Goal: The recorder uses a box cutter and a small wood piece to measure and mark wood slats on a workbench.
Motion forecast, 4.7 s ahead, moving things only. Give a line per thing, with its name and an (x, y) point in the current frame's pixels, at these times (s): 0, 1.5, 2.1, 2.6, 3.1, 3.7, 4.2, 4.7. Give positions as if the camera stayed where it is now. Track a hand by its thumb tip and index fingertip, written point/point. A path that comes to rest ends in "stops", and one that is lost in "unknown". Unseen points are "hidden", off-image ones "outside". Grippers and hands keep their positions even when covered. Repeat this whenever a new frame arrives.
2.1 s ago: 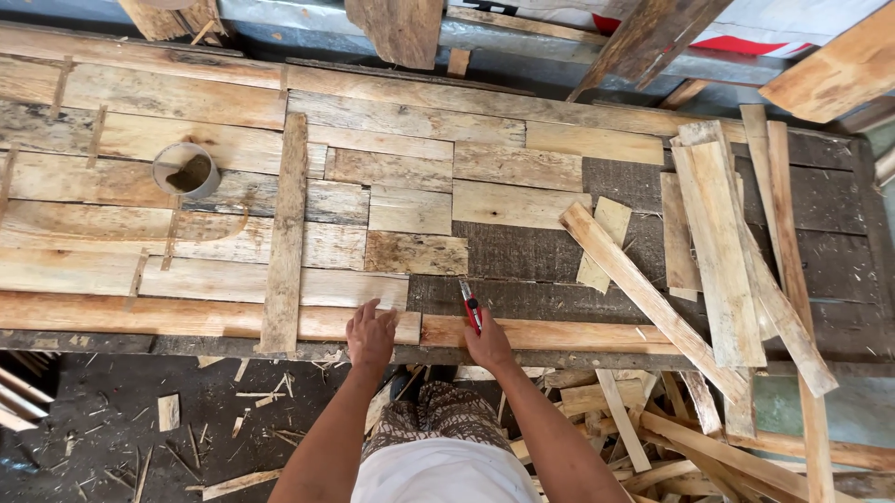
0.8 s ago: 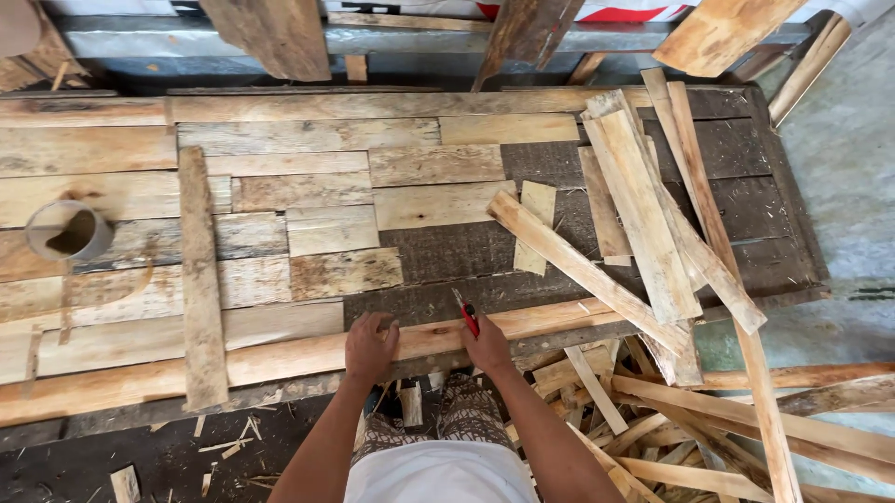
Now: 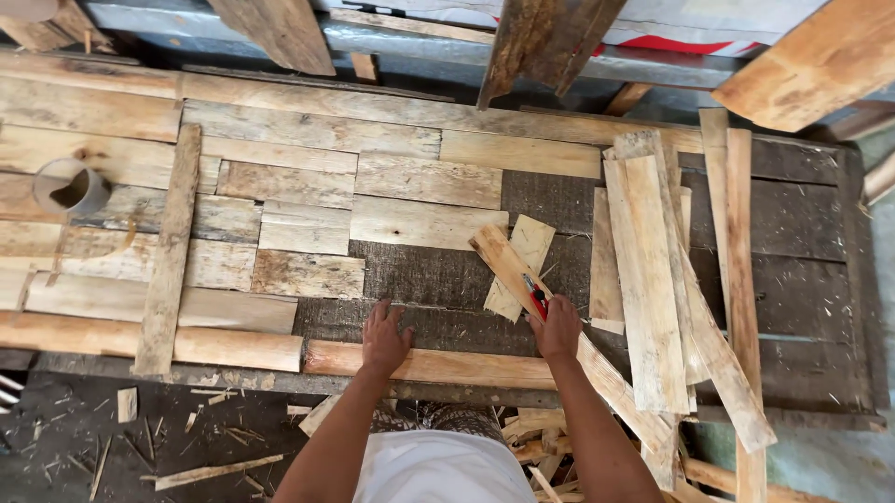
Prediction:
red box cutter: (538, 300) (529, 317) (536, 296) (573, 310) (583, 306) (543, 326) (540, 324) (605, 331)
long narrow orange-tan wood slat: (571, 334) (543, 372) (546, 375) (547, 373) (542, 367) (558, 379) (529, 370) (577, 363)
short pale yellow wood piece: (519, 268) (519, 268) (523, 272) (543, 281) (530, 285) (498, 327) (492, 305) (561, 298)
left hand: (410, 329)/(401, 306) (428, 304)/(431, 307) (431, 312)/(432, 304) (431, 309)/(433, 309) (435, 292)/(440, 293) (434, 289)/(438, 295) (454, 294)/(462, 292) (482, 294)/(480, 308)
right hand: (528, 319)/(550, 301) (517, 331)/(535, 328) (505, 310)/(539, 306) (551, 314)/(554, 315) (567, 314)/(566, 312) (538, 336)/(540, 335) (528, 328)/(535, 328) (593, 329)/(596, 332)

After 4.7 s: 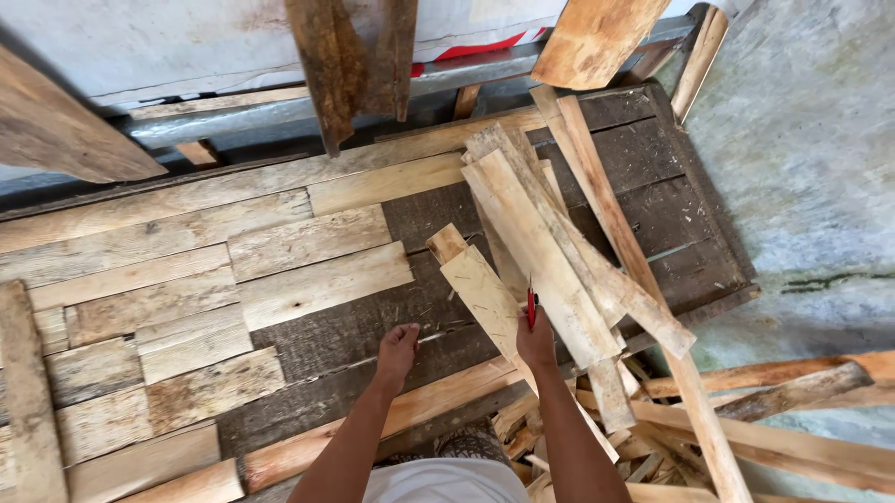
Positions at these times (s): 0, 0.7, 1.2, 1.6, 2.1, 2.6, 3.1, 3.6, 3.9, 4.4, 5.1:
red box cutter: (531, 307) (651, 232) (579, 247) (523, 264) (425, 303) (367, 361) (393, 316) (399, 281) (392, 274) (414, 271) (427, 303)
long narrow orange-tan wood slat: (523, 345) (632, 283) stops
short pale yellow wood piece: (485, 295) (611, 228) stops
wide pale wood slat with brown streak: (541, 260) (541, 260) (548, 260) (497, 280) (401, 323) (359, 337) (372, 334) (393, 311) (380, 301) (376, 296) (388, 302)
left hand: (413, 325)/(418, 337) (511, 279)/(504, 275) (531, 278)/(528, 283) (472, 292)/(477, 297) (368, 329)/(363, 336) (324, 343)/(332, 347) (336, 345)/(345, 349) (342, 346)/(340, 353) (341, 342)/(341, 352) (349, 337)/(352, 340) (359, 349)/(366, 346)
right hand: (520, 311)/(525, 311) (643, 234)/(647, 238) (574, 252)/(576, 248) (519, 270)/(525, 269) (419, 313)/(428, 307) (377, 363)/(364, 345) (394, 322)/(391, 302) (403, 289)/(403, 273) (396, 282)/(394, 272) (404, 284)/(406, 281) (411, 302)/(411, 301)

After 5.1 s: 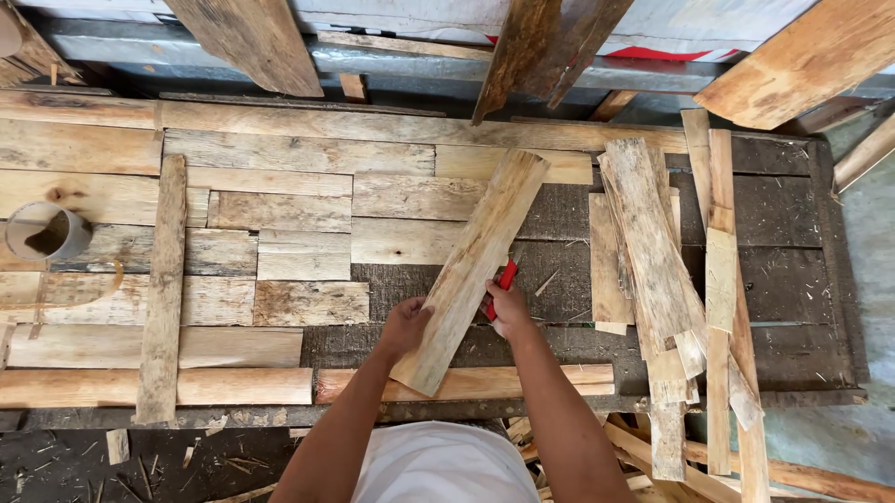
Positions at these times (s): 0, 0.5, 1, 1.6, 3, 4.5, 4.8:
red box cutter: (502, 286) (508, 283) (516, 302) (517, 308) (454, 240) (456, 254) (455, 253)
wide pale wood slat with brown streak: (471, 272) (480, 267) (504, 266) (499, 275) (482, 271) (488, 286) (488, 286)
left hand: (432, 307)/(438, 306) (405, 291)/(407, 283) (415, 300)/(399, 298) (384, 282)/(390, 282) (357, 298)/(349, 285) (364, 300)/(361, 292) (362, 302)/(360, 294)
right hand: (488, 280)/(487, 279) (490, 282)/(494, 279) (501, 289)/(505, 286) (508, 297)/(498, 310) (442, 249)/(462, 246) (445, 265)/(466, 262) (445, 264)/(466, 263)

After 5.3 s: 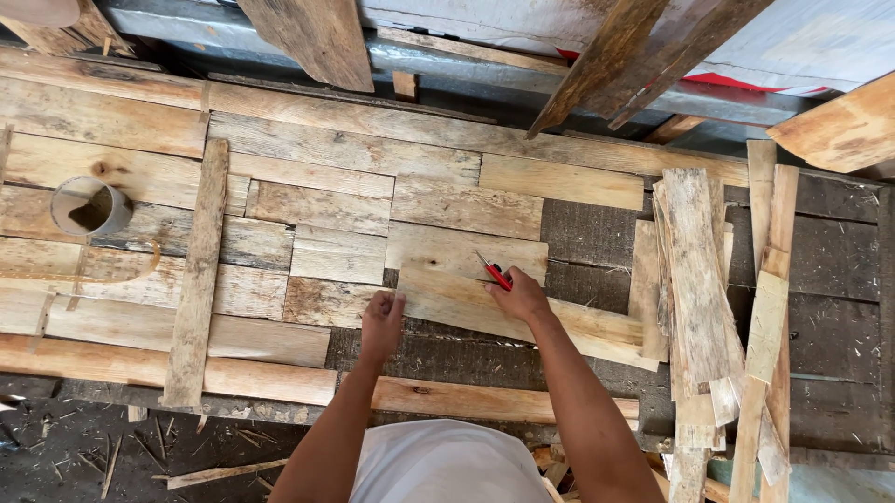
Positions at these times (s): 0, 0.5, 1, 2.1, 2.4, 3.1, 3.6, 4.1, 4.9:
red box cutter: (496, 275) (495, 289) (483, 278) (456, 268) (456, 266) (454, 270) (451, 272) (449, 295) (454, 307)
wide pale wood slat with brown streak: (522, 312) (535, 313) (529, 318) (503, 304) stops
left hand: (401, 295)/(399, 307) (396, 281)/(406, 275) (394, 279)/(402, 283) (381, 303)/(376, 300) stops
right hand: (485, 287)/(504, 287) (478, 327)/(497, 304) (492, 291)/(492, 281) (465, 279)/(466, 270) (465, 279)/(466, 271) (465, 282)/(466, 273) (457, 283)/(465, 275) (456, 305)/(459, 295) (459, 318)/(463, 304)

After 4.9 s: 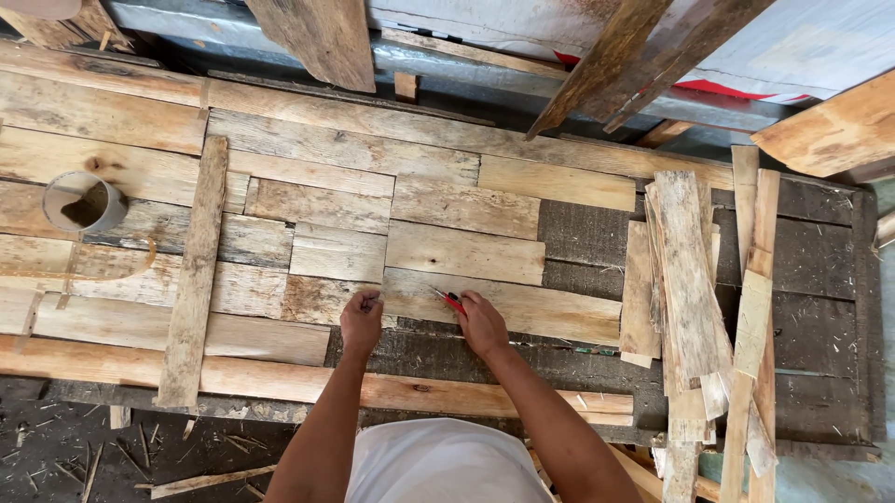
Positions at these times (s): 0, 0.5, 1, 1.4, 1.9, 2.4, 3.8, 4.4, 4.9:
red box cutter: (453, 303) (452, 305) (450, 309) (450, 316) (448, 316) (455, 298) (453, 272) (456, 277) (510, 260)
left hand: (380, 302)/(377, 295) (379, 301)/(377, 295) (379, 300)/(377, 294) (379, 300)/(377, 294) (375, 293)/(378, 294) (352, 284)/(374, 293) (382, 292)/(379, 295) (381, 290)/(379, 293) (386, 283)/(376, 274)
right hand: (458, 314)/(462, 301) (454, 315)/(461, 304) (450, 319)/(462, 309) (455, 333)/(462, 313) (458, 330)/(460, 309) (468, 303)/(469, 294) (457, 284)/(464, 276) (459, 289)/(466, 278) (506, 264)/(518, 247)

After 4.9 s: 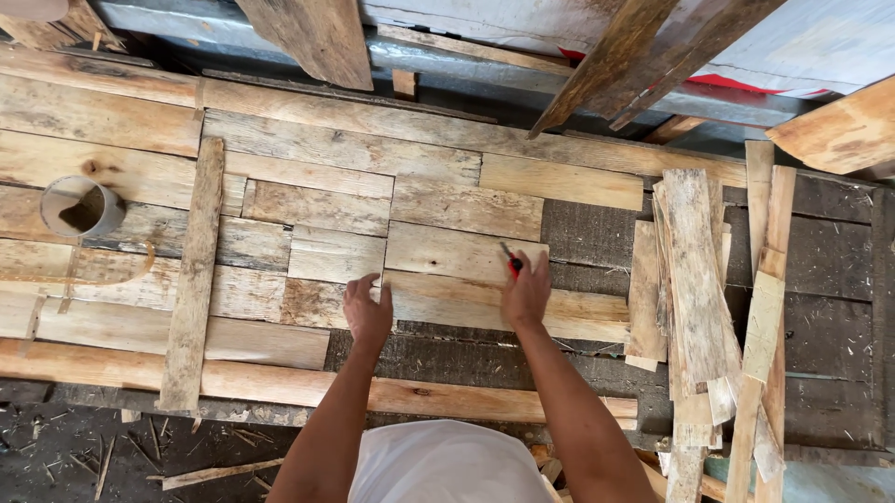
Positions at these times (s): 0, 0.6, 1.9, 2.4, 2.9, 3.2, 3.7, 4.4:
red box cutter: (513, 264) (528, 270) (542, 311) (555, 311) (553, 301) (547, 296) (542, 303) (457, 334)
left hand: (387, 287)/(377, 278) (397, 284)/(382, 264) (472, 346)/(479, 320) (475, 347)/(476, 310) (478, 344)/(478, 310) (475, 343)/(476, 308) (447, 327)/(440, 304) (390, 322)/(386, 300)
right hand: (509, 268)/(522, 250) (524, 276)/(538, 256) (537, 315)/(544, 301) (546, 311)/(549, 305) (552, 308)/(560, 288) (548, 305)/(555, 285) (538, 310)/(542, 302) (453, 340)/(460, 332)

